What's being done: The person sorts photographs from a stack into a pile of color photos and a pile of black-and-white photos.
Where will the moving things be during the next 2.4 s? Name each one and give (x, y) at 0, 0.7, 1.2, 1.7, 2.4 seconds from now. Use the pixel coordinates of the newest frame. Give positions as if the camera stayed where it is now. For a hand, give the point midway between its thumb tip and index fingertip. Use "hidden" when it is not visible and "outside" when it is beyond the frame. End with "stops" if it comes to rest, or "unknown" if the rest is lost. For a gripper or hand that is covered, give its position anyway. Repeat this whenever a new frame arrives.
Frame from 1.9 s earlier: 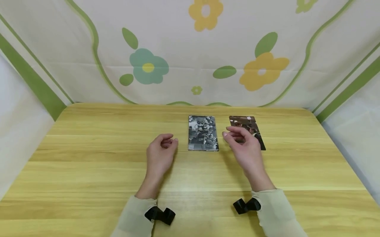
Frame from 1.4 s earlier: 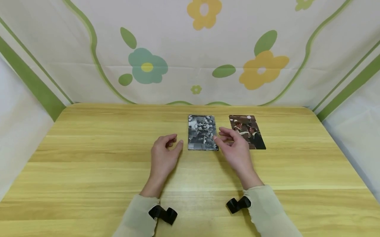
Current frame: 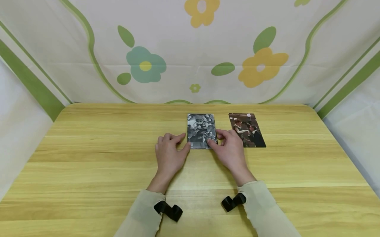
black-and-white crowd photo: (202, 131) (202, 131) (202, 130) (201, 128) (201, 122)
right hand: (213, 136) (212, 135) (212, 135) (212, 134) (213, 128)

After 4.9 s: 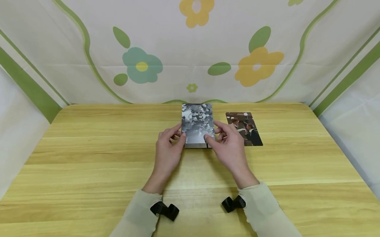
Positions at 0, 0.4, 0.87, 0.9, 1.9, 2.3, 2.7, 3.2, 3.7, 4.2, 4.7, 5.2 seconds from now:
black-and-white crowd photo: (198, 123) (194, 124) (156, 124) (154, 124) (149, 130) stops
left hand: (183, 129) (179, 129) (143, 130) (140, 130) (135, 136) (135, 137) (134, 135) (135, 129) (157, 131) (179, 136) (189, 142) (187, 143)
right hand: (210, 129) (204, 131) (169, 131) (167, 131) (160, 136) (160, 136) (160, 138) (190, 127) (215, 124) (221, 126) (218, 131) (216, 133)

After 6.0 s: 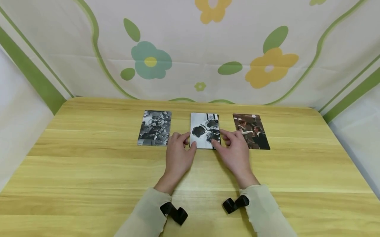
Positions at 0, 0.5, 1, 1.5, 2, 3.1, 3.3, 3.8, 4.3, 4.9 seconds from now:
light black-and-white couple photo: (205, 130) (205, 127) (204, 121) (203, 119) (191, 120) (154, 128) stops
left hand: (193, 140) (192, 135) (190, 129) (188, 128) (175, 127) (138, 134) stops
right hand: (217, 136) (216, 134) (217, 127) (216, 127) (203, 126) (164, 134) (163, 135) (163, 139) (163, 137) (164, 135)

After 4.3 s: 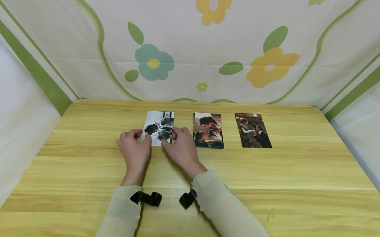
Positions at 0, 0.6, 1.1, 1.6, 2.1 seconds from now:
left hand: (143, 135) (143, 134) (145, 126) (163, 127) (185, 134)
right hand: (167, 137) (167, 134) (168, 130) (197, 128) (228, 128)

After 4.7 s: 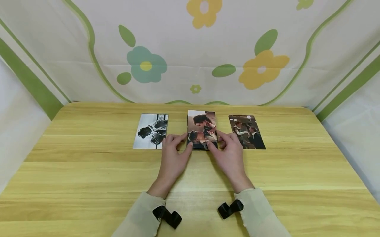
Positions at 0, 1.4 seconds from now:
right hand: (213, 137) (215, 130)

